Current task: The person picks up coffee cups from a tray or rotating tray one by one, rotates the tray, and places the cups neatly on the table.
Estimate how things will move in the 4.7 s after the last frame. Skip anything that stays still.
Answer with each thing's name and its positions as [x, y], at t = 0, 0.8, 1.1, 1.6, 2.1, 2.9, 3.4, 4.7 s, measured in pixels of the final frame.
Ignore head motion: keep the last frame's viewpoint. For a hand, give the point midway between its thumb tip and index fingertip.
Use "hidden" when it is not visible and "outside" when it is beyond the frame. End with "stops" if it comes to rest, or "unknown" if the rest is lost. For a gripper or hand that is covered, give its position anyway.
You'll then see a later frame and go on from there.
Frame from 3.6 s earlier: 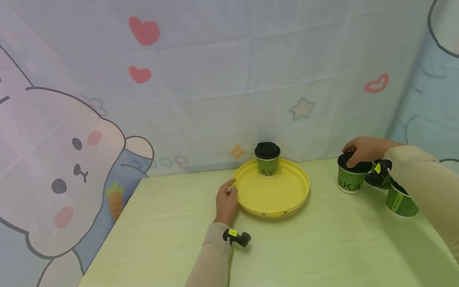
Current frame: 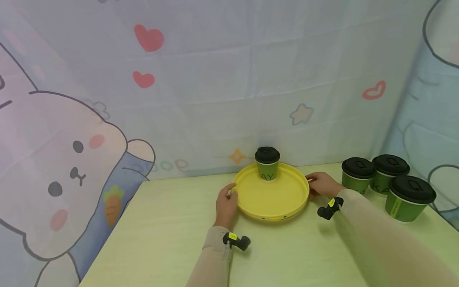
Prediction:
left hand: [233, 185] [244, 180] [274, 181] [295, 197] [294, 203] [285, 205] [280, 206] [291, 208]

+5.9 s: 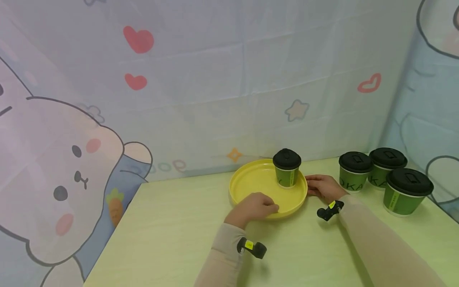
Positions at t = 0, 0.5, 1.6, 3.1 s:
left hand: [270, 208] [267, 207] [231, 180] unknown

